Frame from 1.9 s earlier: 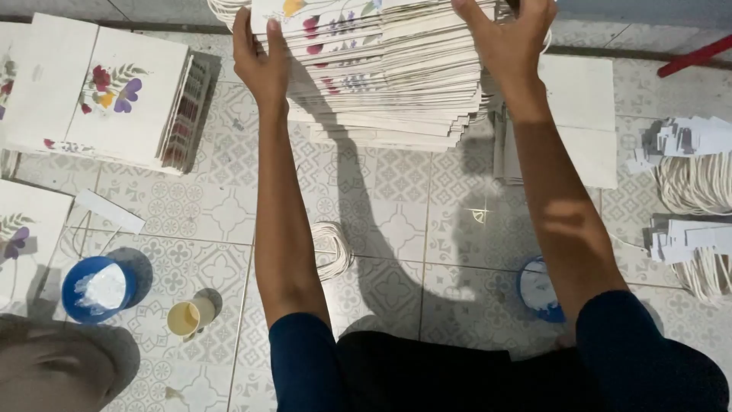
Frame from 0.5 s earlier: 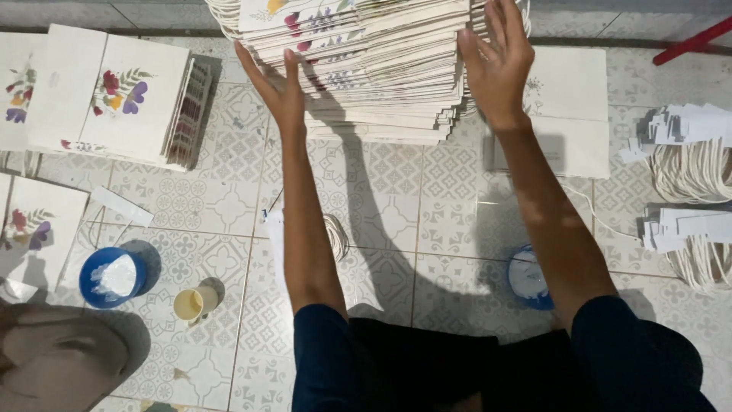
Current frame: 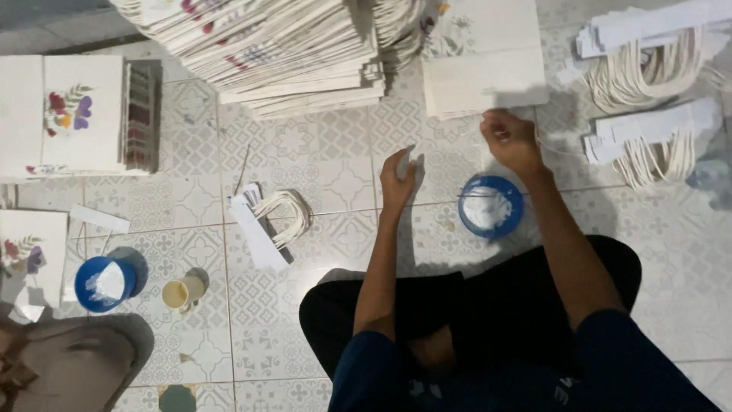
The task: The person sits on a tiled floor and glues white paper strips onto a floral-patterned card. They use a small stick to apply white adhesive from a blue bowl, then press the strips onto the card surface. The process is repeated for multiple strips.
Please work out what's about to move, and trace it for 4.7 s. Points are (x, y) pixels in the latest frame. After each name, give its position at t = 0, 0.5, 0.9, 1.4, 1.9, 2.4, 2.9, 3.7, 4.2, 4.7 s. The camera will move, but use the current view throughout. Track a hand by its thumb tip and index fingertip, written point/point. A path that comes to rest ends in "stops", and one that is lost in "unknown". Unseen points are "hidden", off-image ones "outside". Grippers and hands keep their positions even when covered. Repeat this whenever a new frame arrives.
floral paper bag: (483, 51) (483, 51) (483, 51) (480, 93) (467, 184) (408, 237) (380, 210) (369, 190) stops
left hand: (414, 161)/(405, 148) (451, 127)/(432, 113) (442, 120)/(433, 117) (425, 166)/(417, 158) (364, 251)/(355, 233) (347, 302)/(331, 286) (293, 178)/(279, 152) (343, 249)/(335, 231) (261, 240)/(231, 238) (246, 237)/(231, 232)
right hand: (481, 127)/(485, 116) (545, 121)/(566, 109) (538, 115)/(548, 114) (561, 135)/(565, 127) (522, 195)/(530, 174) (449, 214)/(476, 199) (446, 269)/(444, 257) (374, 276)/(377, 275) (339, 243)/(337, 241) (280, 219)/(279, 219)

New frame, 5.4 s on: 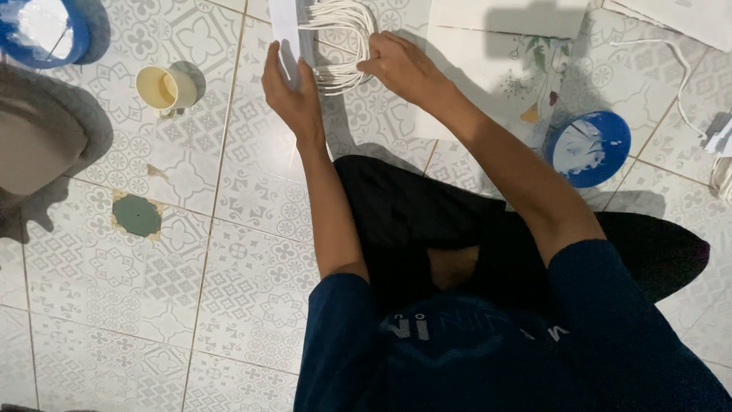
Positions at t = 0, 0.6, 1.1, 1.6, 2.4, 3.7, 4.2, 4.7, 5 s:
white paper strip with cord handle: (285, 25) (425, 52) (499, 109) (485, 114) (519, 153) (552, 155) (533, 156) (563, 179) (567, 181)
thin glue stick: (579, 129) (579, 129) (579, 129) (579, 129) (562, 132) (568, 143) (605, 147) (544, 145) (544, 146)
left hand: (302, 64)/(275, 45) (403, 80)/(409, 43) (473, 126)/(492, 92) (452, 140)/(449, 136) (486, 162)/(488, 136) (520, 164)/(530, 152) (503, 166)/(507, 169) (560, 196)/(558, 173) (565, 198)/(565, 177)
right hand: (362, 66)/(382, 67) (431, 136)/(421, 134) (480, 176)/(476, 173) (481, 174)/(481, 171) (588, 167)/(606, 153) (619, 167)/(631, 168) (707, 188)/(711, 177) (638, 184)/(649, 179) (633, 184)/(646, 178)

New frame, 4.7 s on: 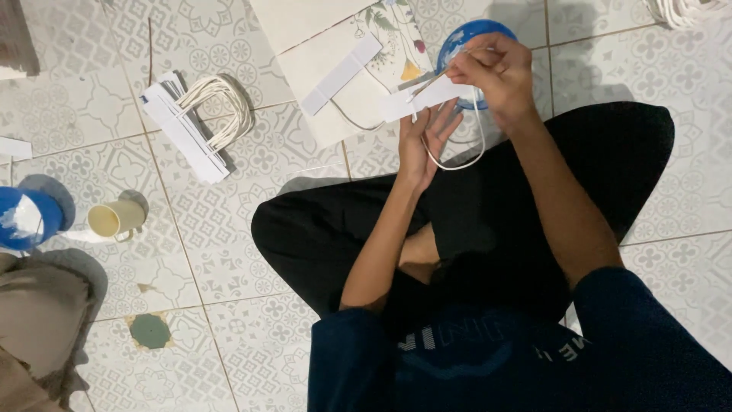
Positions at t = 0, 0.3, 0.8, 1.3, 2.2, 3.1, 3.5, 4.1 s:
white paper strip with cord handle: (426, 97) (428, 97) (425, 95) (420, 93) (414, 88) (413, 84) (413, 82) (412, 78)
thin glue stick: (429, 82) (430, 83) (432, 81) (433, 76) (434, 73) (436, 68) (435, 69) (440, 62)
left hand: (427, 113)/(424, 95) (431, 111)/(428, 95) (425, 111)/(424, 97) (420, 110)/(418, 93) (414, 108)/(414, 92) (410, 104)/(412, 97) (406, 103)/(410, 90) (403, 102)/(406, 88)
right hand: (460, 62)/(465, 53) (458, 65)/(464, 54) (455, 63)/(462, 52) (456, 60)/(462, 50) (462, 57)/(470, 42) (463, 54)/(471, 40) (465, 53)/(474, 39) (469, 51)/(479, 30)

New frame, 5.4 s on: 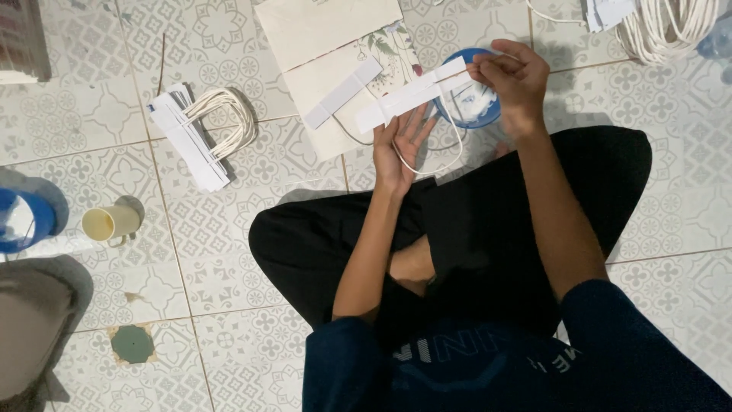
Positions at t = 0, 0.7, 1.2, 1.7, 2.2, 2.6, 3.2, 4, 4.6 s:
white paper strip with cord handle: (411, 95) (348, 95) (353, 93) (370, 94) (401, 95) (401, 95) (400, 93) (380, 92) (379, 92)
thin glue stick: (460, 72) (487, 61) (478, 77) (487, 70) (454, 70) (455, 69) (464, 66) (491, 61) (494, 65)
left hand: (395, 120)/(397, 106) (338, 122)/(345, 113) (344, 124)/(354, 106) (354, 120)/(359, 122) (381, 118)/(384, 124) (381, 118)/(386, 120) (379, 118)/(381, 126) (361, 116)/(367, 118) (362, 115)/(368, 120)
right hand: (482, 64)/(491, 44) (511, 50)/(527, 35) (491, 66)/(496, 55) (514, 55)/(523, 43) (476, 59)/(484, 52) (478, 59)/(488, 49) (483, 57)/(492, 46) (509, 47)/(519, 44) (512, 47)/(517, 41)

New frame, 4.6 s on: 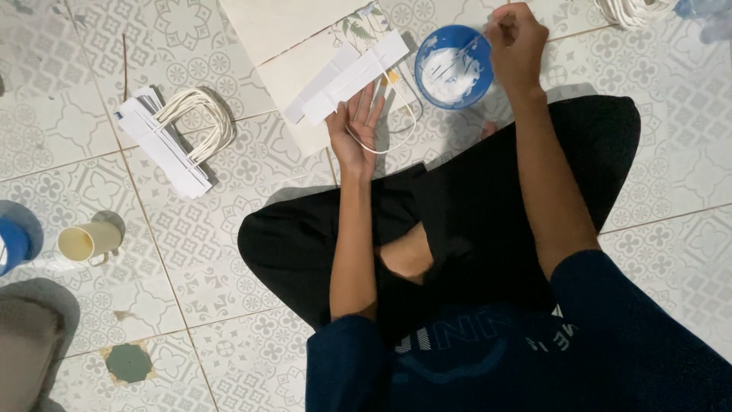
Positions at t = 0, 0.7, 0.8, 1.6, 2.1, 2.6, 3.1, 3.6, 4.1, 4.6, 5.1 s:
white paper strip with cord handle: (356, 78) (354, 80) (362, 71) (380, 120) (386, 123) (387, 125) (382, 120) stops
thin glue stick: (471, 42) (472, 36) (477, 31) (388, 67) (382, 74) (381, 75) stops
left hand: (339, 104)/(346, 109) (335, 101)/(344, 93) (329, 100)/(339, 111) (351, 117)/(358, 130) stops
right hand: (488, 22)/(494, 16) (492, 20)/(493, 12) (494, 12)/(498, 4) (410, 48)/(416, 29) (402, 56)/(404, 33) (401, 58)/(406, 31) (398, 49)/(404, 28) (399, 51)/(403, 32) (402, 55)/(403, 37) (398, 55)/(403, 31) (396, 51)/(401, 36)

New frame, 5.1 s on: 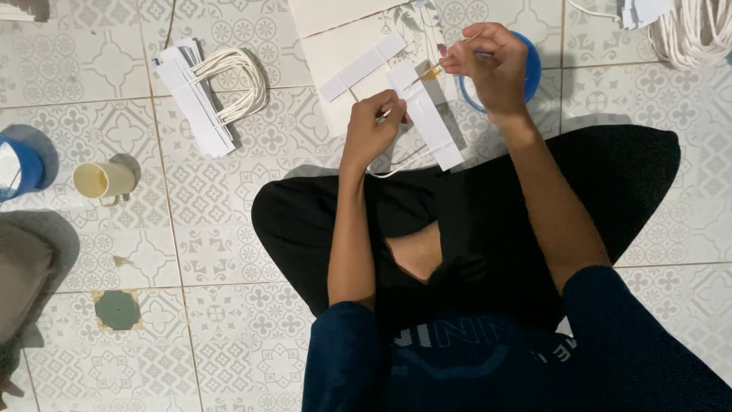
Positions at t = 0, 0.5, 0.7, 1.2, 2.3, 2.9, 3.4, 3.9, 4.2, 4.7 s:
white paper strip with cord handle: (424, 116) (422, 114) (422, 114) (420, 112) (414, 109) (407, 105) (406, 106) (413, 110) stops
thin glue stick: (429, 71) (428, 73) (428, 76) (428, 81) (432, 88) stops
left hand: (400, 107)/(404, 120) (399, 105)/(402, 117) (397, 106)/(402, 117) (395, 105)/(399, 117) (388, 103)/(393, 116) (381, 99)/(380, 117) (379, 100)/(377, 117) (387, 103)/(389, 117) (388, 102)/(392, 117) (387, 102)/(386, 118)
right hand: (454, 49)/(463, 35) (453, 51)/(462, 37) (453, 53)/(460, 43) (453, 56)/(460, 44) (451, 64)/(456, 53) (450, 67)/(454, 56) (451, 64)/(455, 53) (448, 67)/(455, 42) (451, 60)/(459, 46) (448, 62)/(455, 53)

